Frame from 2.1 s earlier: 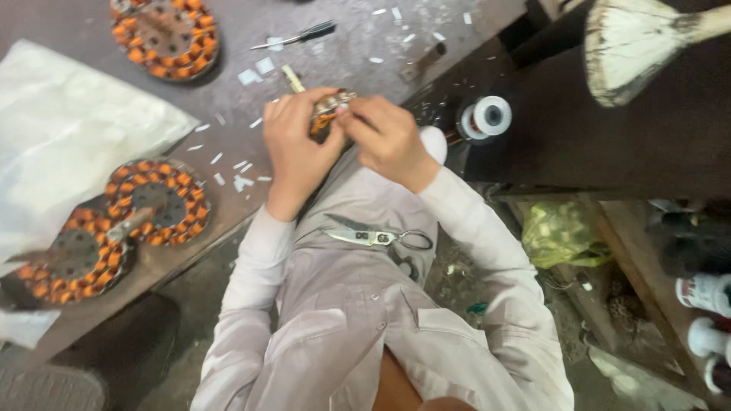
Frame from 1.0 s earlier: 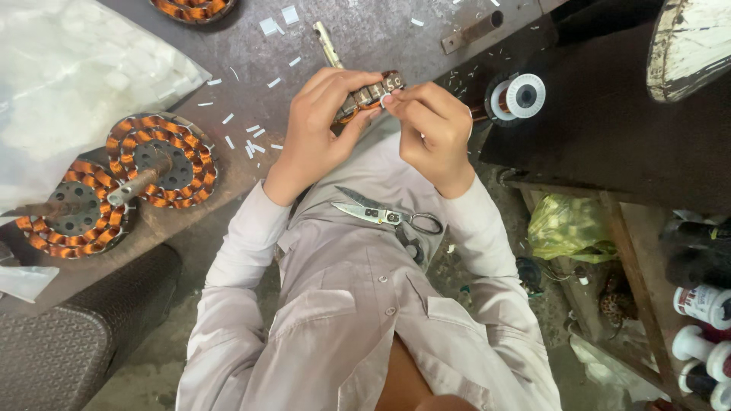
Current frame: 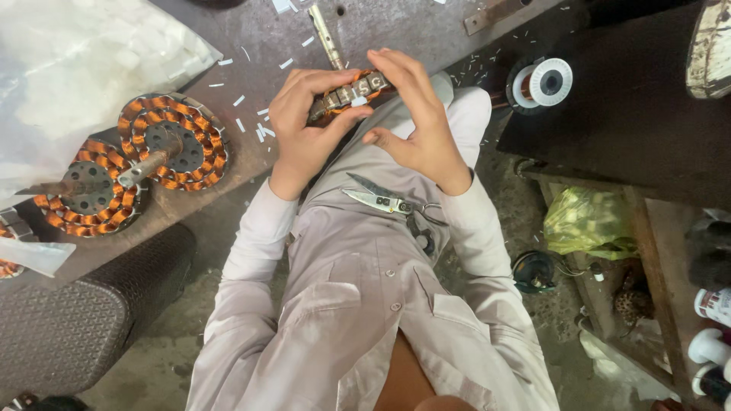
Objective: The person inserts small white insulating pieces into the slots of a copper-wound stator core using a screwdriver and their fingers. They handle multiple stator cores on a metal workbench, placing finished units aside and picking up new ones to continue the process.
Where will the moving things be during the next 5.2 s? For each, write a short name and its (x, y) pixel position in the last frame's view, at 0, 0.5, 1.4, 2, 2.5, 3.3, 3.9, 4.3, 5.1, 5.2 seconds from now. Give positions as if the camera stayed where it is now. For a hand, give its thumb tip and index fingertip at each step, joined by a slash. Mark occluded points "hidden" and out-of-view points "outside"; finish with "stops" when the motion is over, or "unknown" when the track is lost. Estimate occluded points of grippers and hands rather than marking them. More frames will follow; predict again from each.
copper-wound stator core with shaft: (349, 96) (360, 115) (354, 115) (357, 92) (363, 84) (367, 86) (366, 79) (368, 81) (377, 82) (377, 77)
small white insulating piece: hidden hidden outside (418, 3) (386, 90) (375, 96) (378, 81) (378, 85) (397, 85) (395, 77)
left hand: (371, 108)/(346, 79) (380, 130)/(357, 110) (366, 135)/(339, 109) (369, 104)/(342, 69) (381, 97)/(358, 60) (369, 105)/(368, 71) (374, 95)/(372, 58) (376, 95)/(375, 64) (386, 97)/(387, 62) (385, 91)/(383, 55)
right hand: (362, 133)/(375, 62) (373, 141)/(381, 98) outside outside (398, 96)/(400, 87) (395, 105)/(387, 103) (396, 94)/(386, 92) (395, 101)/(384, 95) (408, 93)/(396, 87) (403, 89)/(391, 80)

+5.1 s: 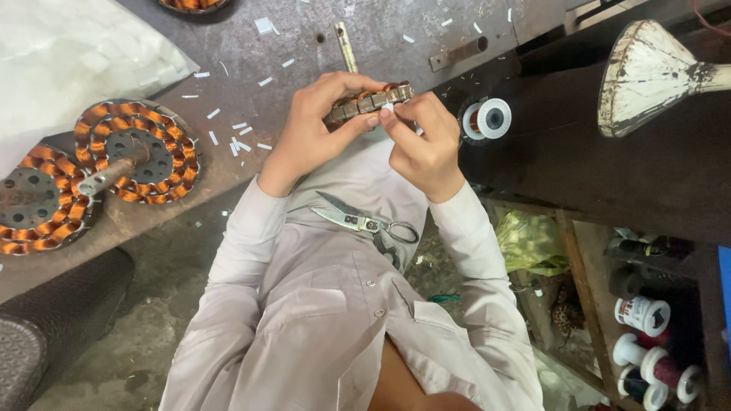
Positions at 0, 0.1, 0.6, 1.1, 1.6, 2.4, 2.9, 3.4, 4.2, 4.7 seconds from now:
copper-wound stator core with shaft: (367, 104) (367, 99) (361, 115) (369, 135) (369, 137) (377, 116) (366, 93) stops
small white insulating piece: (387, 107) (386, 100) (377, 121) hidden hidden hidden hidden hidden hidden hidden
left hand: (375, 118)/(378, 86) (374, 112)/(373, 80) (381, 129)/(363, 101) (385, 159)/(368, 139) (388, 165)/(364, 136) (394, 128)/(375, 99) (364, 105)/(348, 82) (350, 107)/(339, 105) (347, 103)/(340, 101) (347, 102)/(328, 98)
right hand: (394, 115)/(385, 109) (389, 112)/(380, 103) (369, 143)/(388, 88) (372, 163)/(389, 132) (370, 168)/(388, 122) (387, 130)/(399, 91) (382, 110)/(380, 93) (378, 109)/(371, 93) (371, 109)/(362, 90) outside

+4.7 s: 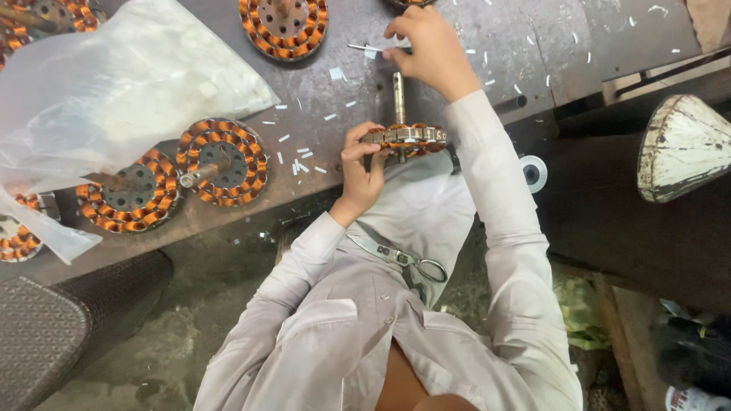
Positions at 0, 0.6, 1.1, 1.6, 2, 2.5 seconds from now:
copper-wound stator core with shaft: (403, 139) (408, 141) (415, 133) (408, 120) (421, 119) (433, 120)
small white insulating piece: (370, 53) (368, 53) (424, 45) (434, 147) (449, 121) (448, 119)
black-handled screwdriver: (391, 49) (386, 39) (404, 33) stops
left hand: (387, 149)/(372, 144) (393, 153)/(381, 148) (398, 145)/(385, 137) (397, 127)/(389, 112) (410, 124)/(403, 107) (424, 133)/(422, 118)
right hand: (377, 46)/(381, 27) (367, 56)/(357, 44) (438, 35)/(441, 7) (451, 125)/(449, 119) (457, 124)/(463, 121) (460, 125)/(459, 118)

